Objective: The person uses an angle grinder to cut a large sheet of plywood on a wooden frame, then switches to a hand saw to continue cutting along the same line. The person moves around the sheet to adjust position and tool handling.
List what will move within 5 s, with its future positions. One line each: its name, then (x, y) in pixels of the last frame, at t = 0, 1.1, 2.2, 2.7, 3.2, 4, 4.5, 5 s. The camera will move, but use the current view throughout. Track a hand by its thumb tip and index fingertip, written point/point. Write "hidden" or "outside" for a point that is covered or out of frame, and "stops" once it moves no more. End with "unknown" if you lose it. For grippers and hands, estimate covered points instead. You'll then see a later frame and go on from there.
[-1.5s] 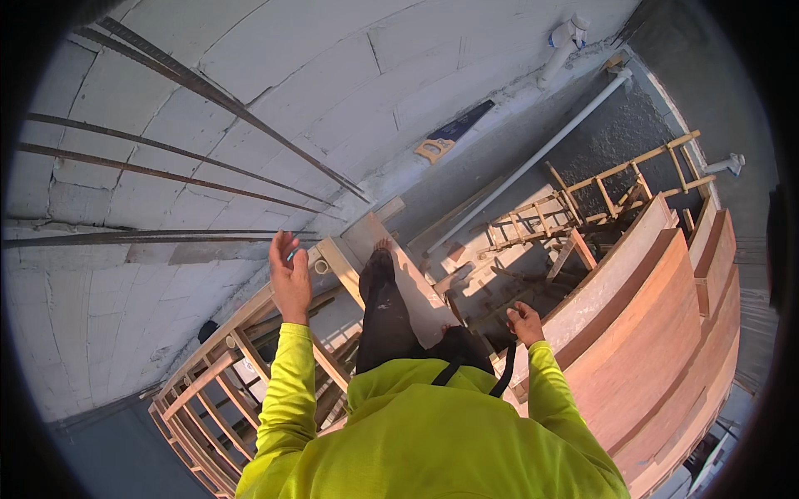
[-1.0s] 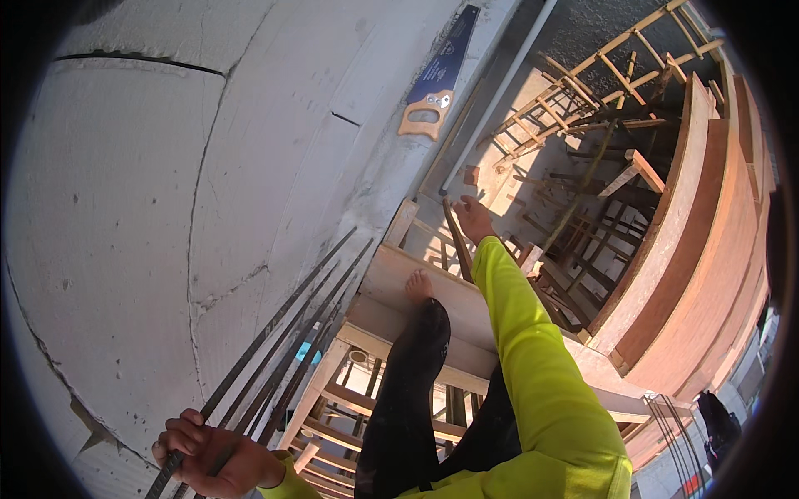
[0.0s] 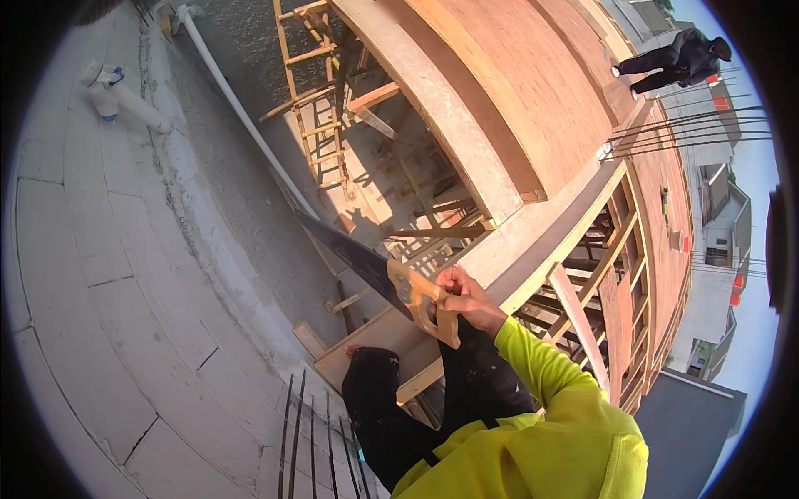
hand saw with wooden handle: (381, 274) (693, 272) (715, 243) (705, 245) (708, 260) (705, 288) (681, 318) (670, 327)
left hand: (277, 482)/(276, 487) (505, 106)/(493, 111) (696, 163)/(696, 163) (693, 171)/(690, 169) (691, 181)/(688, 179) (705, 256)/(704, 257) (679, 299)/(677, 299) (676, 306)/(674, 304)
right hand: (436, 306)/(435, 286) (679, 292)/(678, 290) (714, 250)/(711, 257) (708, 246)/(705, 250) (709, 263)/(708, 263) (709, 273)/(706, 280) (686, 303)/(681, 310) (674, 313)/(671, 320)

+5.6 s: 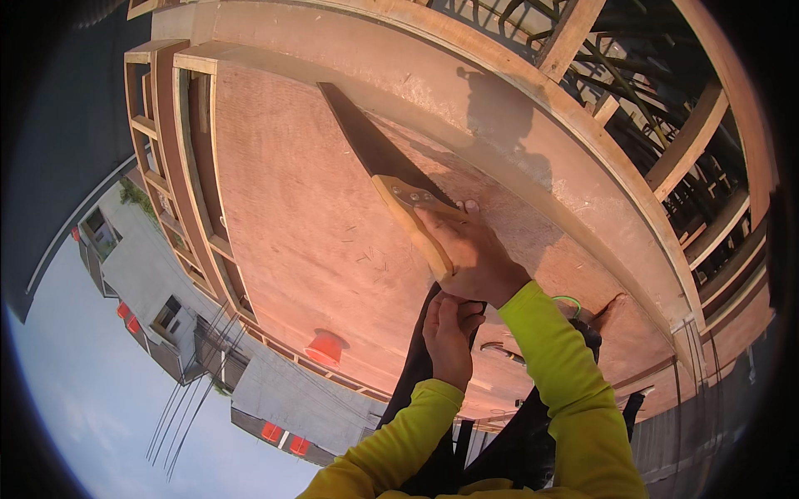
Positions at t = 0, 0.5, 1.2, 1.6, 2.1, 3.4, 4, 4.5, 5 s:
hand saw with wooden handle: (392, 172) (386, 156) (365, 146) (349, 179) (308, 132) (272, 111) (282, 110) (291, 96) (290, 109)
left hand: (451, 294)/(459, 283) (459, 296)/(469, 284) (456, 291)/(469, 280) (423, 303)/(430, 291) (278, 167)/(295, 170) (264, 89)/(277, 94) (287, 88)/(300, 95) (293, 89)/(305, 96) (287, 95)/(292, 101)
right hand: (440, 254)/(421, 201) (434, 247)/(414, 188) (414, 236)/(389, 175) (382, 269)/(364, 213) (333, 222)/(322, 162) (289, 199)/(280, 137) (304, 197)/(291, 131) (321, 197)/(302, 125) (316, 206)/(298, 134)

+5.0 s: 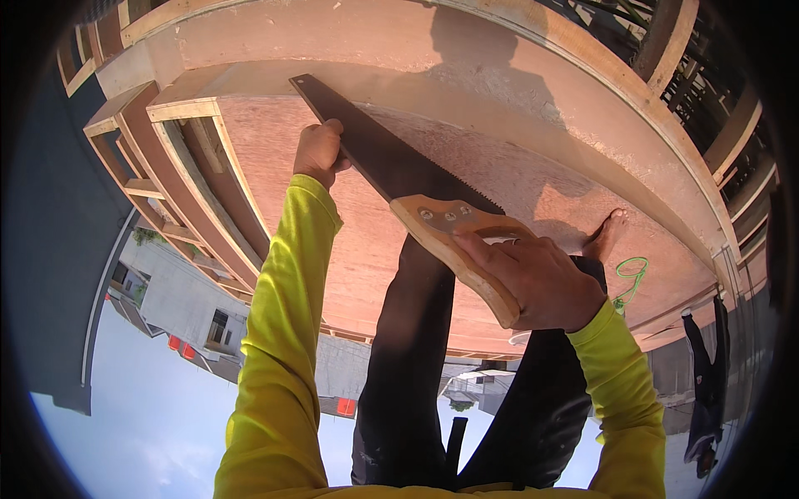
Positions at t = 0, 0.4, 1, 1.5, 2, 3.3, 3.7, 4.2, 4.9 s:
hand saw with wooden handle: (404, 178) (409, 191) (426, 172) (435, 191) (465, 203) (489, 206) (485, 208) (490, 217) (488, 219)
left hand: (339, 127)/(348, 132) (341, 133)/(349, 136) (352, 120)/(359, 124) (362, 126)/(368, 132) (374, 140)/(381, 144) (401, 138)/(405, 143) (392, 139)/(398, 146) (394, 138)/(400, 140) (404, 139)/(410, 145)
right hand: (484, 296)/(451, 228) (479, 299)/(445, 239) (498, 292)/(470, 225) (512, 301)/(486, 237) (530, 314)/(511, 255) (545, 311)/(531, 253) (546, 323)/(531, 257) (544, 319)/(531, 265) (547, 329)/(534, 273)

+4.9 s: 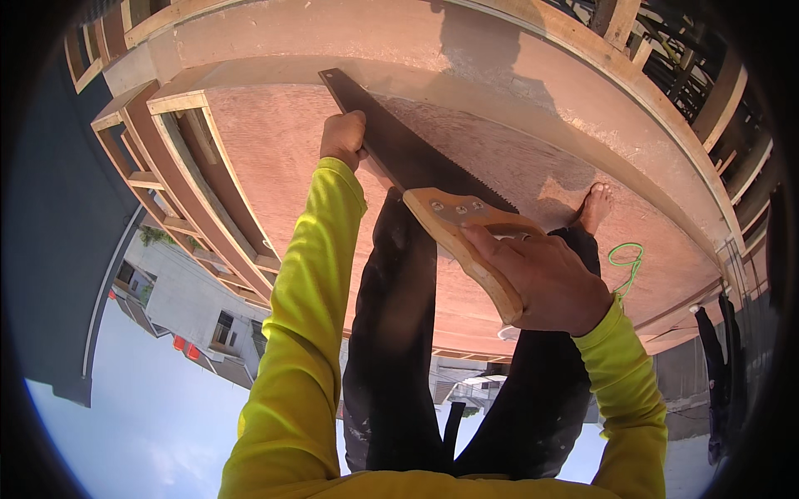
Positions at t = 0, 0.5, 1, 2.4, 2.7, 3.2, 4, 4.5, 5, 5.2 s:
hand saw with wooden handle: (419, 173) (432, 172) (399, 141) (402, 138) (410, 148) (405, 139) (403, 149) (436, 174) (460, 172) (460, 166)
left hand: (363, 120)/(371, 126) (356, 115)/(320, 113) (352, 115)/(322, 115) (351, 122)/(317, 121) (354, 122)/(316, 120) (357, 123)/(325, 116) (347, 124)/(312, 121) (357, 117)/(310, 120) (376, 120)/(343, 104) (378, 124)/(343, 108)
right hand: (501, 297)/(471, 225) (524, 285)/(504, 224) (480, 241)/(453, 171) (479, 218)/(450, 168) (479, 242)/(453, 178) (474, 239)/(450, 187) (481, 249)/(453, 194) (504, 288)/(491, 227) (525, 279)/(510, 213) (533, 274)/(512, 215)

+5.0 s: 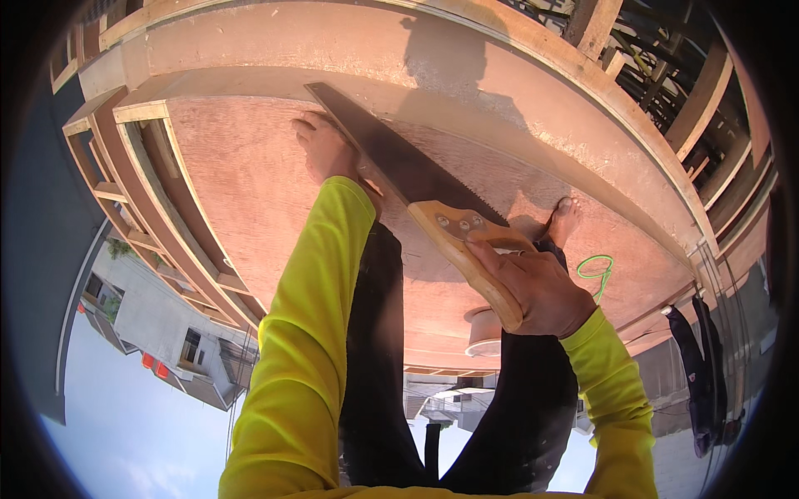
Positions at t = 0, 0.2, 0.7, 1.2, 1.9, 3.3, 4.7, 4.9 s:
hand saw with wooden handle: (421, 185) (421, 178) (428, 179) (438, 184) (446, 177) (458, 182) (501, 219) (494, 206)
left hand: (337, 126)/(303, 110) (339, 131)/(303, 113) (342, 129)/(305, 107) (339, 137)/(303, 118) (337, 138)/(298, 116) (357, 125)/(299, 113) (526, 343)/(488, 317) (524, 316)/(487, 301)
right hand: (492, 299)/(475, 230) (500, 293)/(478, 232) (500, 285)/(478, 229) (515, 297)/(497, 239) (515, 294)/(505, 223) (519, 281)/(508, 230) (539, 284)/(535, 250) (539, 278)/(534, 244)

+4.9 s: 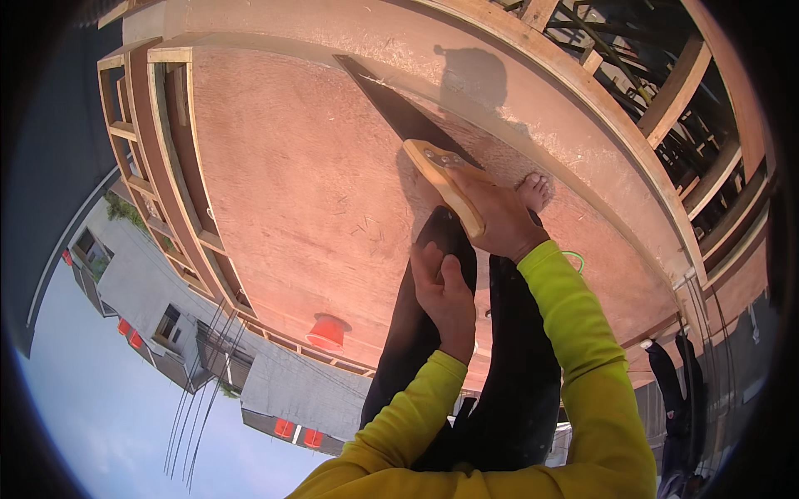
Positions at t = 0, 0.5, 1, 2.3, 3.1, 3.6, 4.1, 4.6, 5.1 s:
hand saw with wooden handle: (416, 135) (434, 154) (419, 131) (469, 175) (472, 169) (458, 149) (495, 198) (496, 196) (482, 191)
thin plywood offcut strip: hidden hidden hidden hidden hidden hidden (402, 86) (392, 88) (370, 75)
left hand: (450, 257)/(415, 243) (414, 253)/(395, 246) (458, 256)/(432, 241) (436, 259)/(414, 249) (450, 261)/(424, 245) (456, 252)/(425, 235) (441, 257)/(415, 242) (383, 89)/(384, 77) (345, 131)/(328, 92)
right hand: (467, 217)/(455, 172) (485, 231)/(470, 183) (467, 204)/(451, 163) (508, 244)/(502, 200) (512, 244)/(504, 202) (494, 208)/(488, 165) (527, 290)/(531, 245) (530, 283)/(533, 241) (517, 293)/(522, 246)

